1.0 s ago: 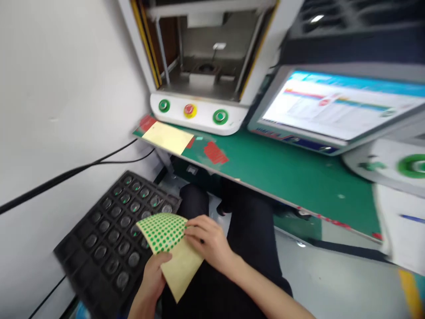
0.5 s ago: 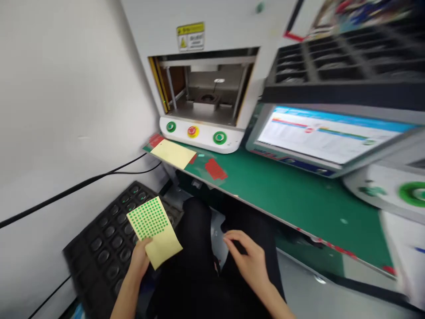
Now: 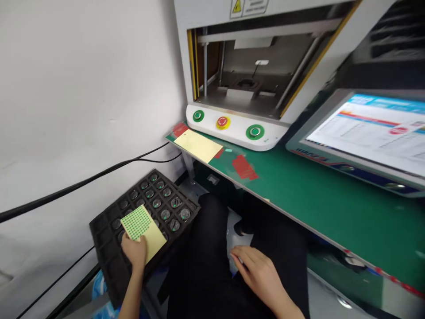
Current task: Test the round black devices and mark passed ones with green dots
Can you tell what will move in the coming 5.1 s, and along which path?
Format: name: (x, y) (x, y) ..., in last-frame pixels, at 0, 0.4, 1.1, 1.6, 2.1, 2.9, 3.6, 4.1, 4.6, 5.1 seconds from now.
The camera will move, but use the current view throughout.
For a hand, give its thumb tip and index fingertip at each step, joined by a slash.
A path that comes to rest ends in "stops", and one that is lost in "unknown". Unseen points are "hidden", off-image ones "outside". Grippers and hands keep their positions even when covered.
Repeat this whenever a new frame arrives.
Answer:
yellow sheet of green dot stickers: (143, 232) (163, 232) stops
round black device: (247, 83) (247, 83) hidden hidden (243, 178) (246, 267) (253, 249) outside outside outside
left hand: (141, 231)/(133, 228) (168, 201)/(158, 193) unknown
right hand: (237, 253)/(231, 254) (263, 242)/(256, 243) unknown

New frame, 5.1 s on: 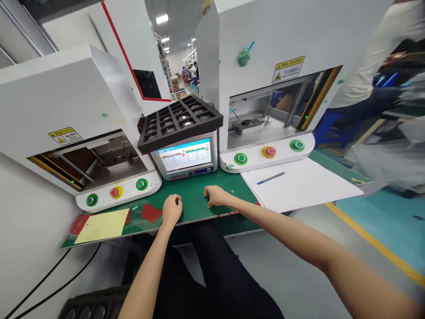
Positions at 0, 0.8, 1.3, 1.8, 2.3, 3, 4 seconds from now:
round black device: (248, 122) (246, 122) (245, 122) (237, 152) (216, 231) outside (160, 317)
left hand: (178, 200)/(182, 201) (184, 197)/(186, 197) (183, 197)/(186, 198) (183, 200)/(186, 199) (214, 237)/(210, 224) outside/(164, 317) (170, 316)/(172, 301)

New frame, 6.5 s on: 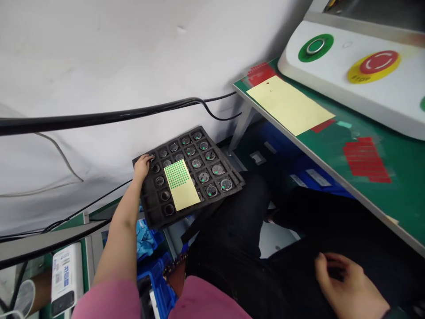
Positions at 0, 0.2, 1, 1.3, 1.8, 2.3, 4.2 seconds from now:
yellow sheet of green dot stickers: (181, 184) (181, 184) (185, 177) (236, 214) (313, 234) (291, 253) hidden
left hand: (154, 159)/(153, 157) (154, 160)/(152, 157) (178, 161)/(173, 164) (213, 190)/(200, 189) (317, 249)/(302, 249) (302, 269)/(293, 267) unknown

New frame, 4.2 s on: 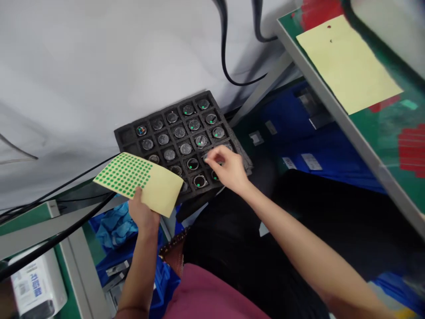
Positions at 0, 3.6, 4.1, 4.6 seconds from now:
yellow sheet of green dot stickers: hidden hidden (150, 170) (164, 175)
right hand: (207, 161)/(209, 164) (174, 134)/(176, 135) (170, 132)/(173, 130) (175, 161)/(171, 160)

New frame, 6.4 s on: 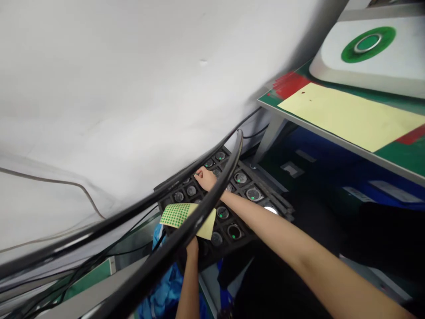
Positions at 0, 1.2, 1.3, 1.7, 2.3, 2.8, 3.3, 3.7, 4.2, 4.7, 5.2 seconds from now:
yellow sheet of green dot stickers: (188, 218) (197, 246) (199, 247) (201, 241) (160, 248) (187, 256) (210, 286) (190, 259) (176, 254) (185, 251) (203, 257)
left hand: (186, 218)/(191, 223) (209, 255)/(214, 242) (210, 256)/(214, 244) (215, 256)/(216, 246) (162, 250)/(166, 251) (185, 259)/(189, 261) (212, 280)/(215, 287) (183, 259)/(188, 269) (170, 251)/(177, 262) (180, 247)/(185, 261) (202, 255)/(201, 279)
right hand: (194, 178)/(195, 176) (213, 248)/(210, 249) (215, 250)/(215, 256) (217, 249)/(216, 254) (219, 245)/(217, 251) (217, 240)/(215, 241) (213, 276)/(210, 278) (216, 255)/(211, 256) (211, 227)/(210, 230) (210, 226)/(209, 226) (205, 257)/(201, 256)

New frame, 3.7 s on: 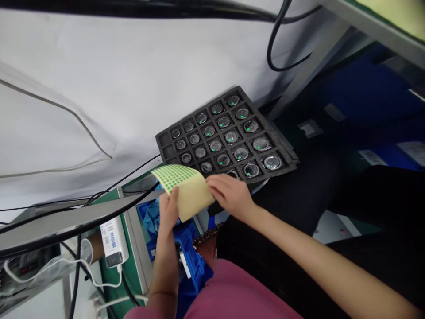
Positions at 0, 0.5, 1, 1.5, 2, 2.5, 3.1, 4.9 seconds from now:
yellow sheet of green dot stickers: (185, 188) (172, 186) (181, 184) (197, 185) (195, 184) (191, 182) (187, 179) (190, 178)
left hand: (178, 186)/(182, 195) (167, 182)/(173, 192) (177, 180)/(180, 191) (195, 183)/(193, 201) (196, 183)/(195, 201) unknown
right hand: (209, 185)/(204, 187) (208, 171)/(206, 173) (206, 169)/(206, 170) (198, 184)/(195, 185) (198, 182)/(197, 186) (202, 159)/(200, 162) (200, 154)/(198, 155) (194, 165)/(191, 168)

